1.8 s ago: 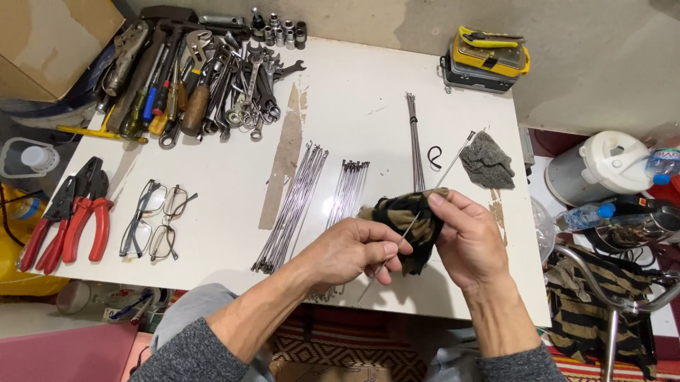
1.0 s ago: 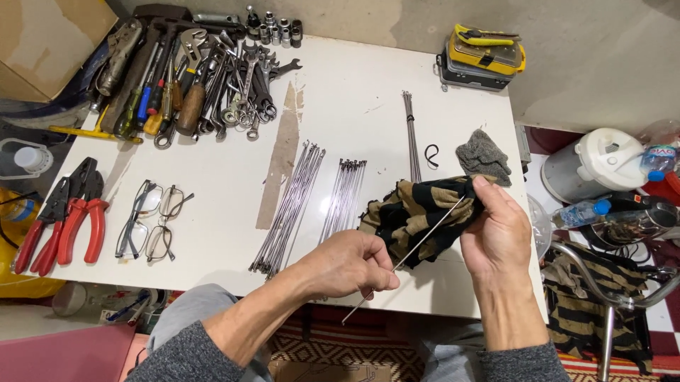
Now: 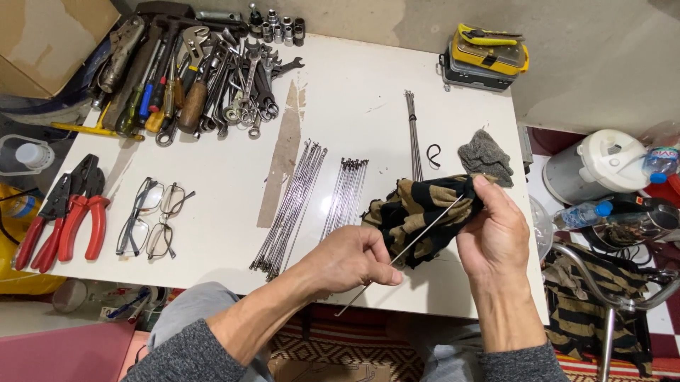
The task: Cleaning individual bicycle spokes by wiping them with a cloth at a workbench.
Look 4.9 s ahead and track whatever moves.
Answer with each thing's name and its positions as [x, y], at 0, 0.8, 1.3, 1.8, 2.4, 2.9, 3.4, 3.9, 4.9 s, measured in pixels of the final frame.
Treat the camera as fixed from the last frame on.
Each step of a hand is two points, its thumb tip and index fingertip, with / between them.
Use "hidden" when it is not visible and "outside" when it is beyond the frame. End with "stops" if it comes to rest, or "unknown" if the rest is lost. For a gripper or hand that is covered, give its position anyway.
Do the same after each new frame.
metal bicycle spoke: [404, 253] [408, 227] [406, 229] [408, 236] [400, 250] [398, 255] [398, 255] [393, 254] hidden
left hand: [401, 278]/[391, 266] [398, 246]/[403, 243] [397, 255]/[390, 244] [394, 256]/[399, 256] [391, 272]/[390, 263] [392, 274]/[389, 269] [397, 270]/[395, 271] [391, 274]/[383, 267] [328, 239]/[317, 236]
right hand: [482, 180]/[480, 183] [446, 188]/[444, 198] [449, 185]/[444, 195] [457, 185]/[455, 196] [478, 180]/[474, 183] [474, 180]/[472, 183] [472, 181]/[470, 181] [471, 183]/[470, 185] [475, 177]/[470, 182]

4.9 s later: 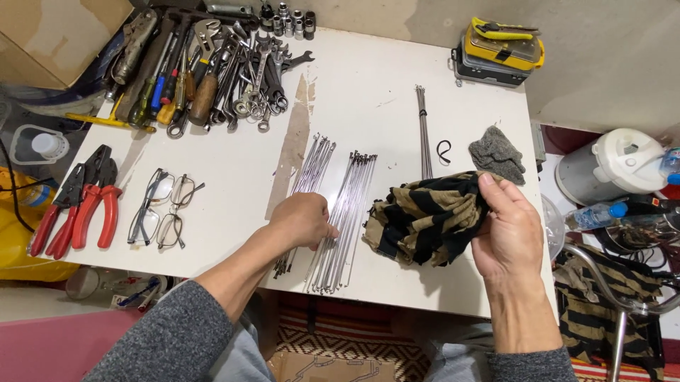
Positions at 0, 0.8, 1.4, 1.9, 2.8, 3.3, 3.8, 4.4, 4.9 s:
black and tan striped cloth: [427, 219] [422, 217] [416, 221] [416, 222] [426, 216] [406, 223] [415, 219] [422, 219] [435, 213]
metal bicycle spoke: hidden hidden hidden hidden [317, 178] [398, 196] [401, 217] [407, 218] [408, 231]
left hand: [336, 235]/[325, 232] [303, 211]/[289, 202] [291, 208]/[282, 203] [285, 206]/[281, 198] [319, 196]/[319, 194] [382, 219]/[385, 222] [384, 230]/[386, 235] [393, 233]/[395, 229] [391, 243]/[397, 244]
right hand: [487, 175]/[482, 180] [480, 177]/[470, 169] [452, 200]/[459, 189] [450, 189]/[455, 186] [478, 194]/[481, 183] [417, 198]/[418, 190] [440, 185]/[438, 180] [448, 184]/[446, 179] [480, 178]/[477, 173]

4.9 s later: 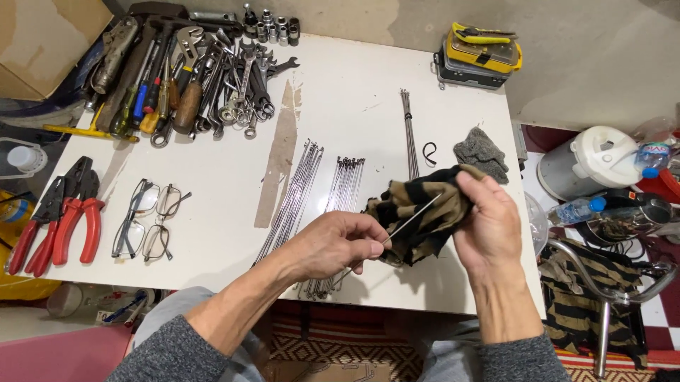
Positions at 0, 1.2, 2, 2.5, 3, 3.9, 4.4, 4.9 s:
black and tan striped cloth: [421, 214] [408, 225] [416, 218] [397, 219] [411, 202] [400, 207] [405, 206] [390, 204]
metal bicycle spoke: [395, 232] [396, 222] [394, 228] [387, 210] [392, 225] [385, 213] [379, 223] [377, 210]
left hand: [379, 245]/[385, 246] [377, 238]/[388, 238] [382, 246]/[386, 241] [374, 225]/[384, 226] [384, 243]/[385, 235] [373, 231]/[382, 232] [371, 243]/[370, 236] [373, 229]/[376, 229]
right hand: [463, 178]/[460, 174] [425, 191]/[424, 183] [446, 181]/[443, 174] [407, 185]/[405, 175] [445, 166]/[443, 158] [430, 170]/[428, 164] [438, 165]/[437, 163] [415, 164]/[411, 162]

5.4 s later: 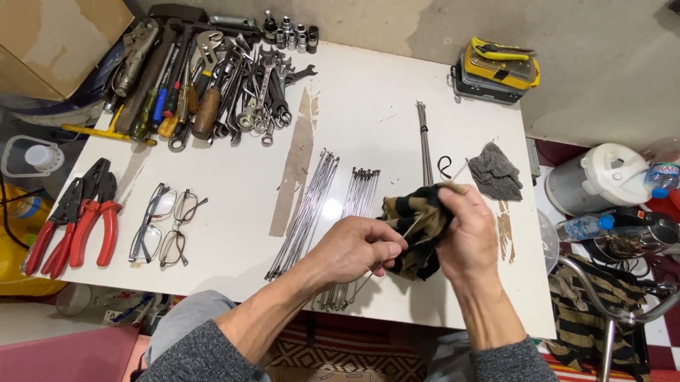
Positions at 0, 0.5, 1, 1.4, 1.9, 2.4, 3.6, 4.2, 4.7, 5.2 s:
black and tan striped cloth: [418, 228] [421, 222] [403, 240] [413, 235] [423, 225] [415, 228] [434, 219] [411, 232] [429, 224] [409, 247]
metal bicycle spoke: [407, 232] [404, 233] [398, 217] [411, 216] [414, 222] [407, 223] [406, 246] [406, 218] [407, 251] [409, 207]
left hand: [398, 249]/[404, 247] [398, 246]/[404, 242] [393, 237]/[392, 228] [398, 249]/[398, 232] [393, 245]/[403, 242] [392, 248]/[392, 238] [393, 264]/[393, 256] [392, 246]/[399, 245] [395, 273]/[397, 271] [402, 257]/[393, 247]
right hand: [442, 188]/[439, 188] [450, 183]/[446, 179] [411, 205]/[409, 201] [424, 196]/[421, 192] [454, 186]/[450, 180] [436, 190]/[431, 182] [490, 179]/[486, 179] [424, 196]/[419, 191] [475, 188]/[474, 182] [410, 216]/[406, 213]

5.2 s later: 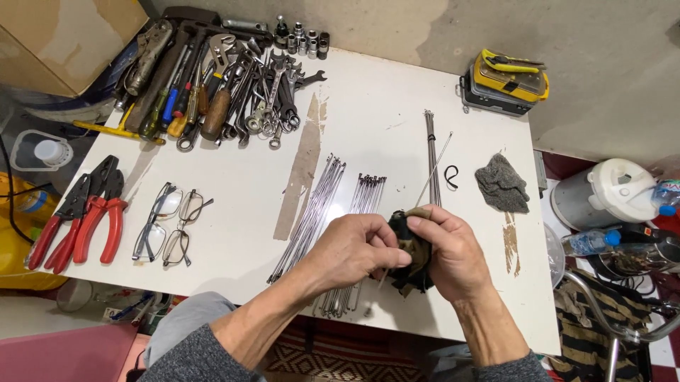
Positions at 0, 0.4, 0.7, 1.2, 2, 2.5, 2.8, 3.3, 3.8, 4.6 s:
black and tan striped cloth: [412, 251] [401, 267] [405, 267] [402, 248] [429, 230] [429, 228] [432, 230] [432, 232] [409, 252] [411, 246]
metal bicycle spoke: [414, 211] [410, 265] [422, 240] [417, 210] [397, 248] [401, 252] [404, 258] [398, 257] [404, 228] [411, 226]
left hand: [405, 260]/[396, 250] [391, 217]/[405, 211] [390, 225]/[387, 224] [393, 238]/[399, 232] [389, 264]/[385, 256] [395, 267]/[398, 268] [394, 275]/[396, 277] [393, 278]/[382, 271] [393, 246]/[400, 255] [393, 248]/[401, 251]
right hand: [414, 220]/[411, 217] [405, 244]/[399, 246] [421, 226]/[412, 225] [421, 216]/[414, 207] [482, 193]/[479, 188] [479, 192]/[477, 186] [485, 193]/[483, 189] [481, 194]/[481, 187] [414, 223]/[410, 217] [421, 220]/[418, 212]

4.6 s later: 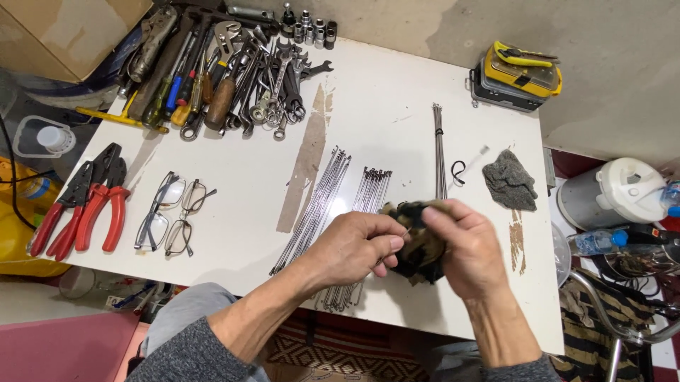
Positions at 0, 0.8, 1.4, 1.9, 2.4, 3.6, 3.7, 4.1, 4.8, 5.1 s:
black and tan striped cloth: [418, 241] [430, 233] [427, 233] [426, 233] [416, 235] [427, 234] [416, 240] [437, 229] [406, 249] [444, 226]
metal bicycle spoke: [419, 221] [353, 237] hidden hidden hidden hidden hidden hidden hidden hidden
metal bicycle spoke: hidden hidden hidden hidden [365, 175] [417, 224] [421, 215] [420, 230] [427, 210] [411, 240]
left hand: [399, 243]/[408, 245] [352, 256]/[341, 251] [304, 219]/[289, 214] [297, 216]/[290, 217] [354, 206]/[353, 207] [387, 247]/[390, 239] [393, 242]/[395, 234] [390, 247]/[398, 252] [395, 245]/[396, 236] [395, 250]/[401, 251]
right hand: [429, 215]/[425, 207] [470, 196]/[466, 195] [468, 196]/[465, 195] [465, 195]/[462, 194] [449, 199]/[441, 193] [463, 194]/[460, 194] [432, 209]/[433, 210] [480, 190]/[477, 189] [420, 215]/[419, 216] [494, 187]/[494, 191]

